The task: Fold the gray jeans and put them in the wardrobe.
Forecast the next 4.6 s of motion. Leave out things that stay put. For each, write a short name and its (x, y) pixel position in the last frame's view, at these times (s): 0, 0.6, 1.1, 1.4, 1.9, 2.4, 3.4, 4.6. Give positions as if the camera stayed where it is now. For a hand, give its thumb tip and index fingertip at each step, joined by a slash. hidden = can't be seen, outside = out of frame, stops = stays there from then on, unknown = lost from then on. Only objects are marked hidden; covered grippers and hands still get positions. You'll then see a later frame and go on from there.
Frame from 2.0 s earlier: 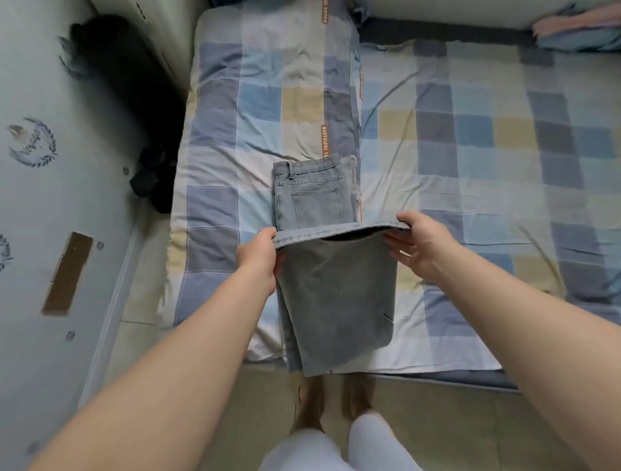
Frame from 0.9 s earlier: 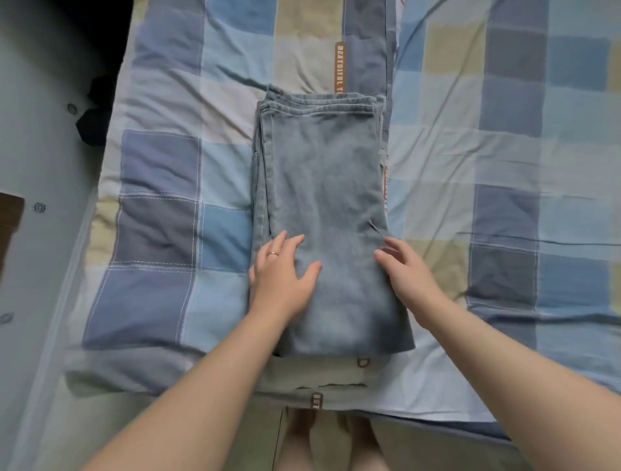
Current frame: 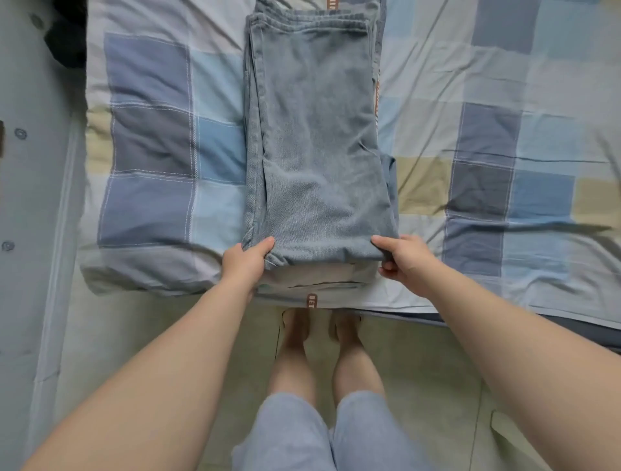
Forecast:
gray jeans: (318, 146) (316, 249) (306, 195) (313, 177) (306, 163) (308, 166) (381, 263) hidden
left hand: (273, 239)/(265, 242) (265, 368)/(254, 379) (236, 208)/(236, 214) (237, 114)/(241, 124) (300, 190)/(282, 156) (280, 163)/(258, 167) (320, 270)/(326, 286) unknown
right hand: (369, 240)/(377, 244) (383, 368)/(396, 370) (373, 192)/(378, 205) (364, 113)/(364, 122) (335, 195)/(342, 168) (349, 167)/(349, 172) (447, 236)/(425, 250) unknown

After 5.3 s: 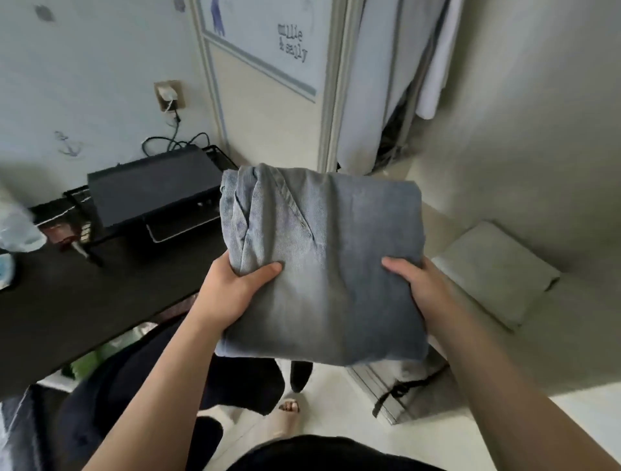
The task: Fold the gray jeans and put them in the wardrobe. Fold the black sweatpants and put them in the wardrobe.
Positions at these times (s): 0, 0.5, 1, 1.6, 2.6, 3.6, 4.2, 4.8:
gray jeans: (324, 264) (431, 254) (460, 243) (508, 255) (497, 266) (482, 258) stops
black sweatpants: (165, 393) (165, 393) (165, 393) (165, 393) (165, 393) (165, 393) (165, 393) (231, 337)
left hand: (281, 265)/(268, 253) (399, 231)/(392, 223) (435, 226)/(424, 218) (487, 234)/(481, 229) (493, 260)/(497, 246) (422, 248)/(418, 234) (302, 300)/(292, 268) (243, 308)/(229, 291)
right hand: (382, 261)/(380, 254) (483, 262)/(486, 271) (490, 256)/(506, 255) (543, 267)/(555, 275) (504, 269)/(525, 266) (440, 264)/(448, 249) (341, 297)/(341, 268) (253, 298)/(250, 275)

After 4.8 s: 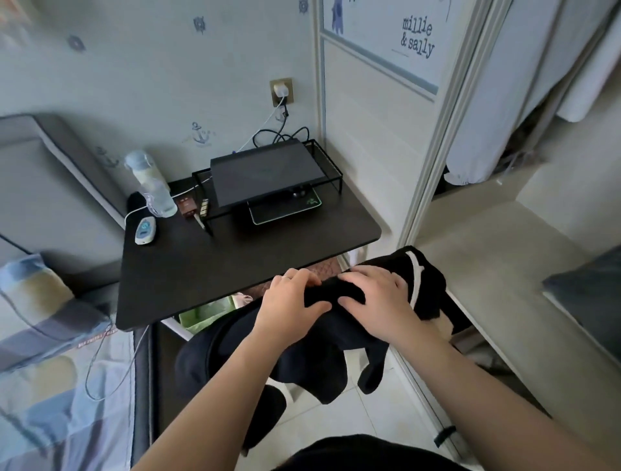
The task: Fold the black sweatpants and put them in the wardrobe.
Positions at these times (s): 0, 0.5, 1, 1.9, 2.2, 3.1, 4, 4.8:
black sweatpants: (320, 330) (295, 340) (250, 323) outside hidden hidden hidden hidden
left hand: (330, 303)/(318, 284) (224, 323)/(220, 338) (89, 258)/(99, 267) unknown
right hand: (340, 295)/(338, 272) (251, 313)/(262, 300) (248, 297)/(257, 243) outside unknown

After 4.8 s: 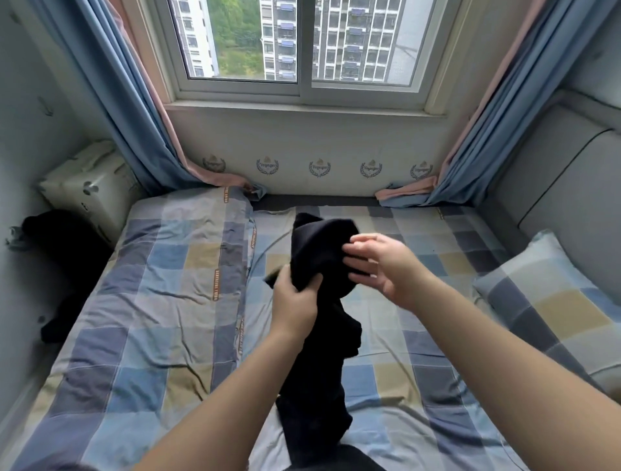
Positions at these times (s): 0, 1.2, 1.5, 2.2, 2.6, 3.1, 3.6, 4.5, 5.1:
black sweatpants: (318, 335) (325, 317) (322, 304) (347, 368) (338, 352) (308, 351) (308, 346) (354, 361) (319, 353)
left hand: (316, 274)/(314, 266) (310, 280)/(311, 264) (303, 260)/(303, 247) (366, 347)/(353, 323) (326, 293)/(326, 295) (313, 255)/(326, 260) (286, 245)/(298, 253) (371, 345)/(349, 322) (313, 279)/(315, 289)
right hand: (353, 247)/(349, 243) (344, 266)/(341, 258) (329, 361)/(338, 332) (367, 269)/(359, 276) (395, 265)/(389, 269) (355, 284)/(350, 277) (327, 316)/(343, 294) (355, 264)/(355, 274) (337, 360)/(339, 338)

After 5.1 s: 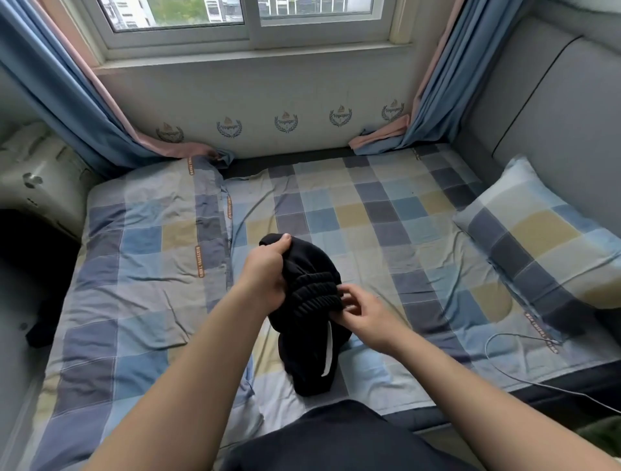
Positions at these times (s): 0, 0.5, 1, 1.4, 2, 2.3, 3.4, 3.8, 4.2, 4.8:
black sweatpants: (309, 311) (324, 310) (313, 304) (321, 304) (292, 262) (274, 158) outside outside outside hidden
left hand: (291, 238)/(296, 249) (326, 276)/(323, 242) (306, 269)/(304, 271) (261, 252)/(273, 242) (195, 173)/(211, 166) (77, 11)/(99, 9) unknown
right hand: (327, 314)/(327, 293) (338, 226)/(324, 222) (374, 208)/(374, 209) (391, 270)/(384, 248) (361, 147)/(350, 148) outside unknown

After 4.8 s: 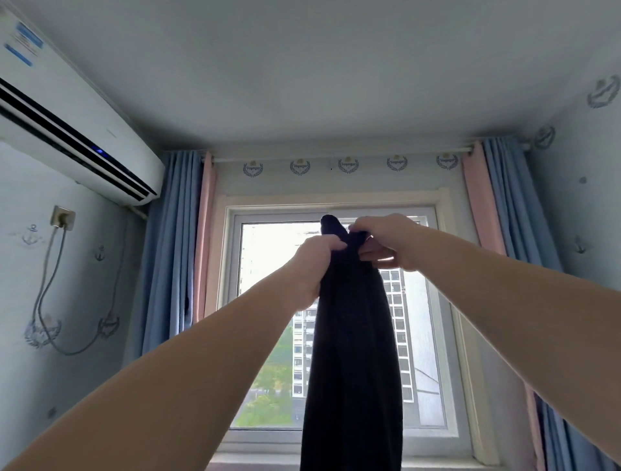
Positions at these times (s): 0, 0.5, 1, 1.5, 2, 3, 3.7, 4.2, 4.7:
black sweatpants: (351, 359) (354, 370) (328, 369) (302, 392) outside outside outside outside outside
left hand: (347, 249)/(346, 251) (324, 276)/(326, 263) (273, 276)/(282, 266) (230, 246)/(244, 247) outside/(55, 168) outside outside outside unknown
right hand: (346, 231)/(353, 241) (388, 245)/(412, 246) (342, 270)/(346, 272) (334, 238)/(338, 241) (367, 78)/(381, 143) outside outside outside outside

